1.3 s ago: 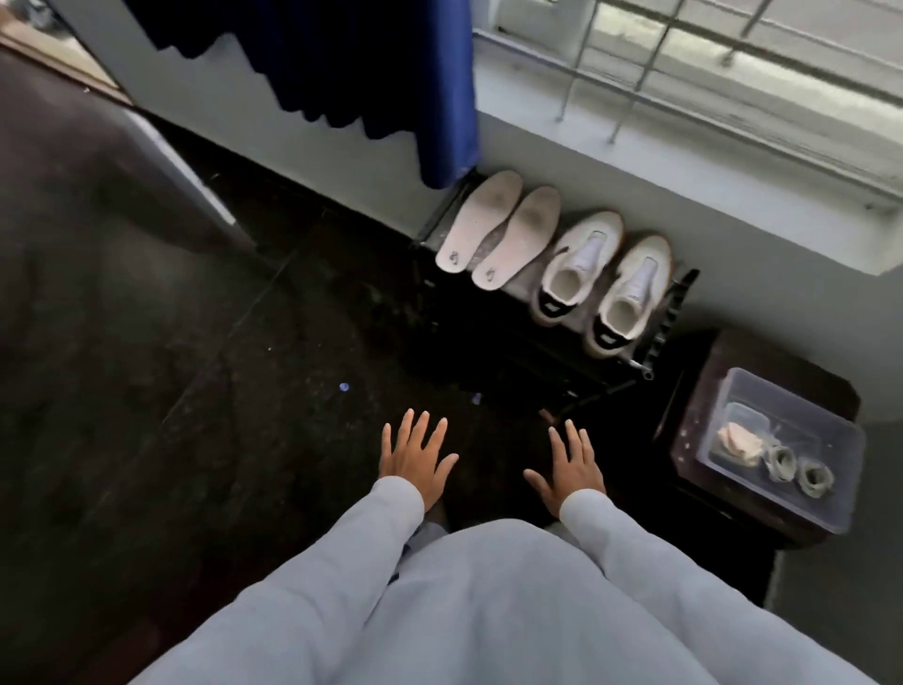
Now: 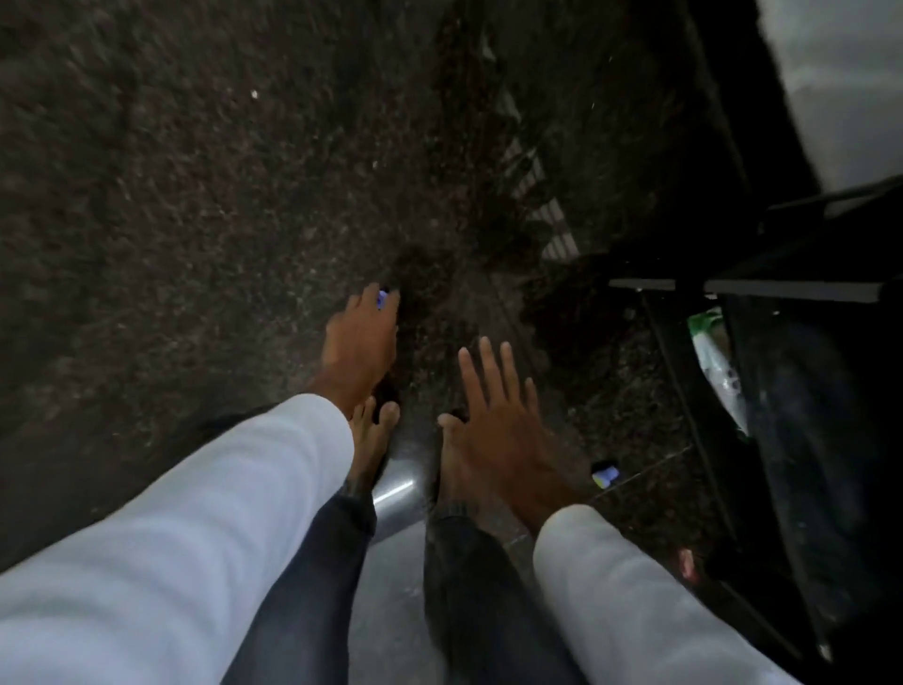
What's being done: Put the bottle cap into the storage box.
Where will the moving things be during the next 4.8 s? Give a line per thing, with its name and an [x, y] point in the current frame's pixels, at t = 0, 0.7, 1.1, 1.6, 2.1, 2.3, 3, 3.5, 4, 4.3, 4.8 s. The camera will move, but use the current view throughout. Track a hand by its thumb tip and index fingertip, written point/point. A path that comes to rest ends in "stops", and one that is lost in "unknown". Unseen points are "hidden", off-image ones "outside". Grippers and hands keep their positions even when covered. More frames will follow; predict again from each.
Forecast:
small blue bottle cap: [382, 298] [476, 390] hidden hidden hidden outside outside outside stops
left hand: [390, 330]/[391, 294] [480, 401]/[491, 395] outside unknown
right hand: [443, 412]/[467, 347] [497, 431]/[521, 362] outside unknown

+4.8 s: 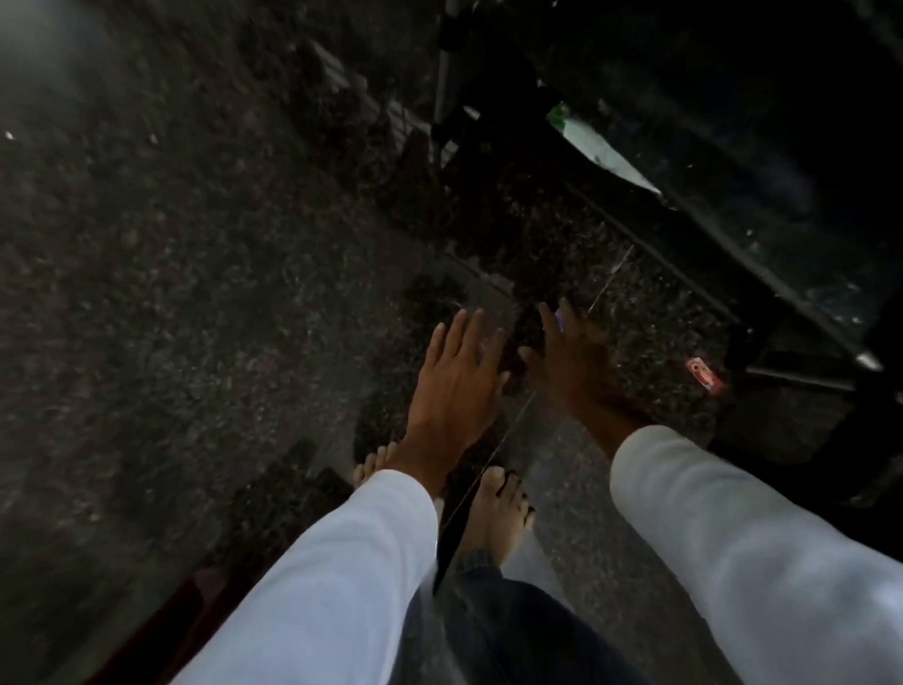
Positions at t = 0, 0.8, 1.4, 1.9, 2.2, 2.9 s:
small blue bottle cap: [560, 319] [566, 397] hidden hidden hidden hidden
left hand: [500, 370]/[497, 325] [507, 412]/[502, 360] unknown
right hand: [522, 345]/[545, 308] [543, 411]/[569, 366] unknown

